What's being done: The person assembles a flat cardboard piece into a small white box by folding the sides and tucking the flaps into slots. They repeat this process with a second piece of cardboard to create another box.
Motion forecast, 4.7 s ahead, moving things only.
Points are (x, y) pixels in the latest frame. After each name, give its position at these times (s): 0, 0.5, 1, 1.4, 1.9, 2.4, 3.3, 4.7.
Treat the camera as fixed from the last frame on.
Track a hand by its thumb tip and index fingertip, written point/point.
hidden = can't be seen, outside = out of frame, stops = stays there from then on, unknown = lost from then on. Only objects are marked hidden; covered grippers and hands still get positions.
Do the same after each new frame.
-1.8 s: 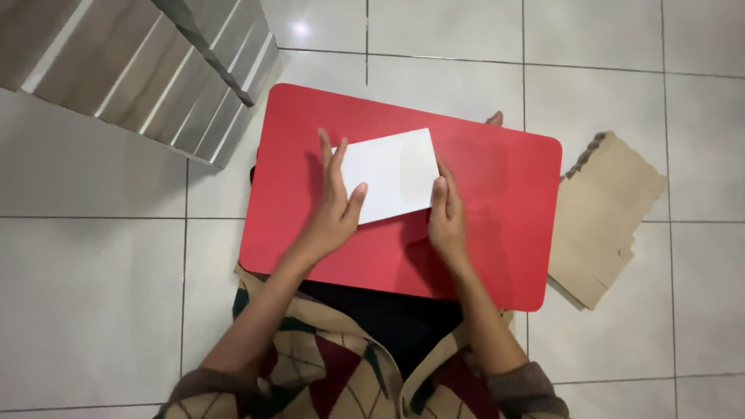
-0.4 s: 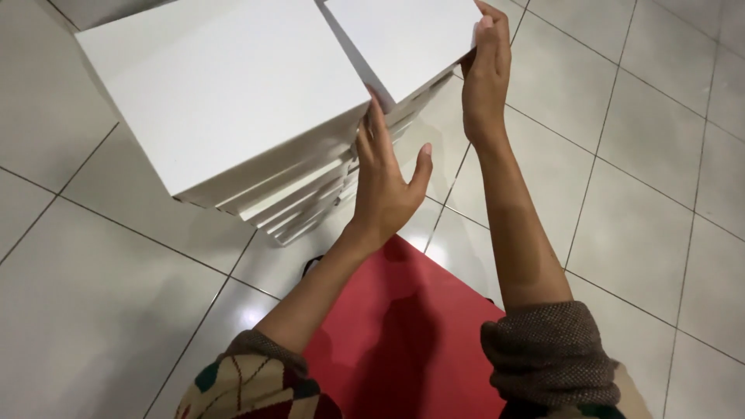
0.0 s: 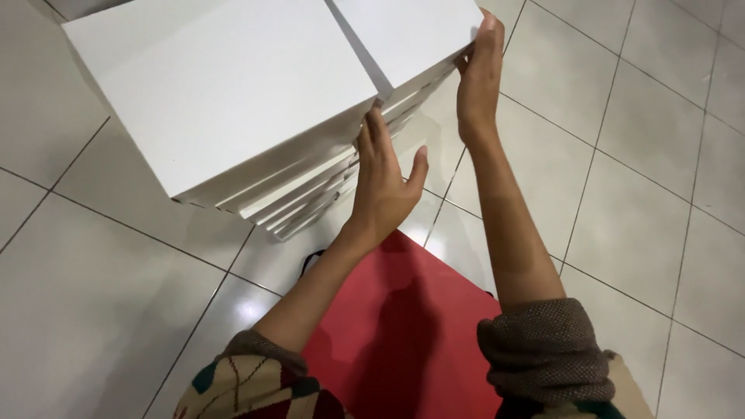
assembled white cardboard box: (410, 35) (442, 30) hidden hidden hidden hidden hidden hidden
white and brown scalloped cardboard box blank: (444, 284) (444, 284) (444, 284) (444, 284) (575, 181) (603, 153) (696, 164) (183, 341)
left hand: (421, 152)/(375, 104) (461, 307)/(463, 257) (428, 278)/(443, 246) (481, 254)/(492, 234) (489, 251)/(487, 241) (505, 230)/(504, 233) (556, 190)/(565, 192) (279, 308)/(262, 268)
right hand: (492, 24)/(465, 14) (536, 255)/(537, 238) (530, 270)/(557, 258) (484, 270)/(497, 236) (499, 279)/(502, 241) (566, 249)/(557, 240) (490, 251)/(512, 234) (344, 298)/(356, 256)

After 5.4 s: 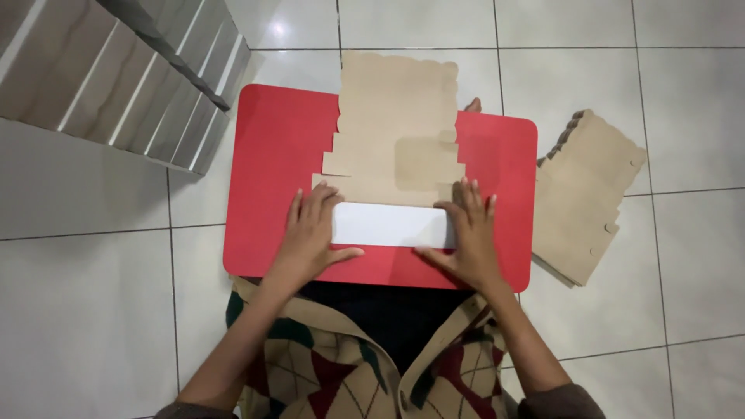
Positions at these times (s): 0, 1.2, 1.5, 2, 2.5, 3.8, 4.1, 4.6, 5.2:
white and brown scalloped cardboard box blank: (396, 155) (386, 176) (386, 177) (385, 180) (387, 180) (388, 186) (385, 194) (387, 199) (415, 149)
left hand: (361, 260)/(341, 198) (403, 198)/(388, 157) (367, 187)/(347, 153) (389, 202)/(378, 155) (373, 140)/(384, 102) (377, 163)/(359, 130) (369, 188)/(330, 149) (382, 214)/(355, 175) (415, 178)/(366, 123)
right hand: (415, 251)/(437, 204) (405, 183)/(409, 155) (424, 179)/(431, 151) (403, 182)/(395, 153) (407, 167)/(420, 104) (422, 168)/(430, 139) (450, 171)/(478, 148) (460, 179)/(491, 161) (479, 184)/(486, 168)

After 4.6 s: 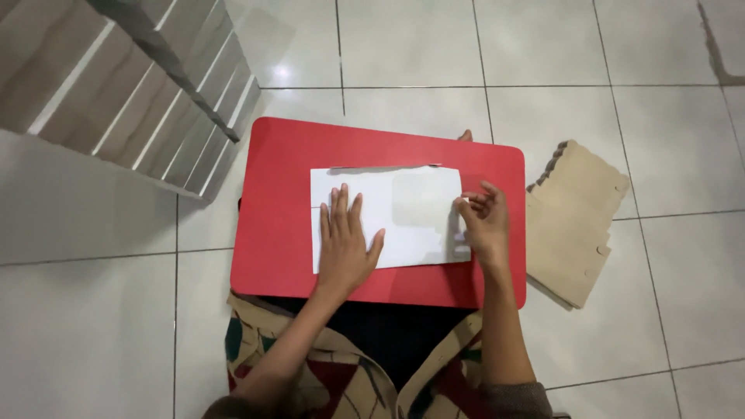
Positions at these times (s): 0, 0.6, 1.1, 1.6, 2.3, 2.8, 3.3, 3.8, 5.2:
white and brown scalloped cardboard box blank: (389, 218) (415, 169) (398, 183) (404, 180) (405, 181) (400, 177) (400, 177) (399, 176) (345, 170)
left hand: (385, 232)/(359, 195) (415, 194)/(371, 145) (374, 236)/(350, 246) (376, 208)/(386, 189) (400, 229)/(394, 215) (373, 238)/(388, 222) (378, 234)/(391, 221) (381, 234)/(393, 222) (409, 225)/(387, 179)
right hand: (456, 199)/(484, 182) (473, 198)/(479, 184) (438, 247)/(428, 234) (420, 235)/(411, 240) (403, 249)/(403, 250) (412, 234)/(406, 240) (413, 226)/(410, 236) (410, 220)/(403, 223) (410, 241)/(419, 201)

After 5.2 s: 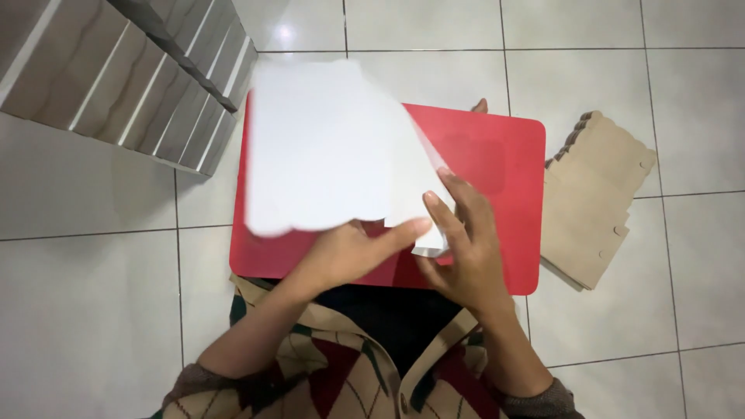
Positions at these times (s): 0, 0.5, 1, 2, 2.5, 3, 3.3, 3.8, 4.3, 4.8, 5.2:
white and brown scalloped cardboard box blank: (343, 154) (375, 164) (384, 187) (375, 188) (397, 177) (395, 187) (407, 193) (402, 197) (392, 181) (400, 173) (398, 167)
left hand: (415, 220)/(391, 163) (418, 177)/(404, 188) (401, 209)/(411, 188) (398, 244)/(402, 260) (371, 160)/(380, 141) (401, 181)/(394, 159) (358, 143)/(367, 132) (411, 190)/(396, 200) (448, 241)/(426, 229) (417, 260)/(395, 185) (410, 191)/(405, 172)
right hand: (416, 232)/(427, 191) (445, 220)/(454, 218) (443, 199)/(442, 207) (442, 194)/(432, 194) (404, 218)/(491, 183) (399, 236)/(489, 171) (446, 221)/(496, 187) (472, 197)/(475, 192) (470, 196)/(467, 190) (470, 199)/(472, 188) (454, 207)/(462, 206)

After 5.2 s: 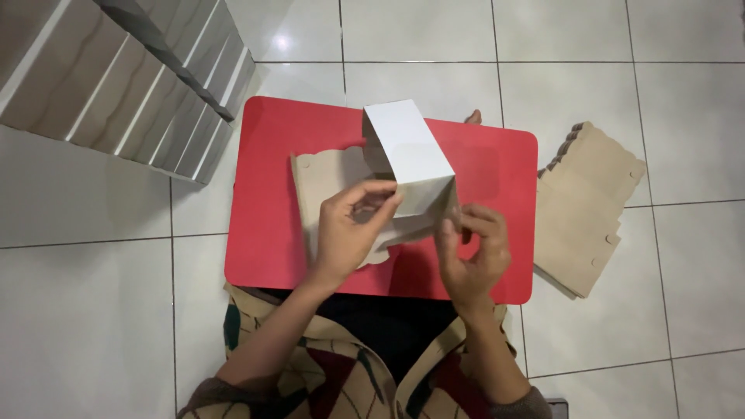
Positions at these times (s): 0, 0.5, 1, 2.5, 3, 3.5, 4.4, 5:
white and brown scalloped cardboard box blank: (392, 177) (388, 174) (374, 180) (338, 196) (351, 177) (356, 178) (360, 179) (386, 162)
left hand: (403, 200)/(399, 181) (417, 209)/(415, 196) (416, 210)/(415, 196) (391, 222)/(386, 203) (384, 213)/(369, 170) (384, 211)/(375, 173) (394, 212)/(391, 195) (400, 232)/(396, 235)
right hand: (448, 216)/(456, 215) (433, 208)/(437, 223) (427, 202)/(431, 215) (391, 222)/(405, 199) (408, 208)/(408, 204) (406, 211)/(407, 211) (401, 214)/(403, 206) (524, 190)/(494, 162)

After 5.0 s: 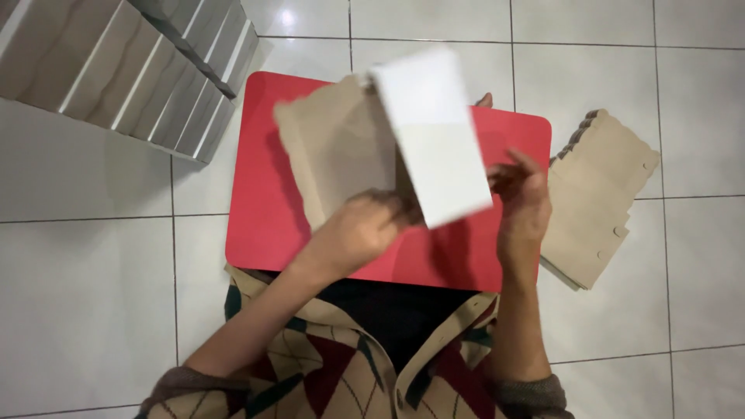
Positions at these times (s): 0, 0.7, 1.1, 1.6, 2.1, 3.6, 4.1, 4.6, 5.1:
white and brown scalloped cardboard box blank: (396, 145) (423, 162) (409, 158) (403, 166) (395, 155) (453, 155) (444, 135) (434, 132) (432, 127)
left hand: (408, 220)/(403, 222) (365, 189)/(391, 172) (449, 197)/(439, 182) (427, 177)/(425, 172) (437, 189)/(436, 182) (392, 245)/(403, 242) (412, 204)/(413, 197) (397, 203)/(389, 212) (390, 198)/(398, 204)
right hand: (541, 179)/(509, 149) (481, 139)/(487, 133) (454, 168)/(454, 159) (460, 183)/(465, 186) (444, 187)/(447, 196) (573, 172)/(504, 164) (447, 208)/(452, 195) (403, 197)/(408, 210) (403, 187)/(395, 197)

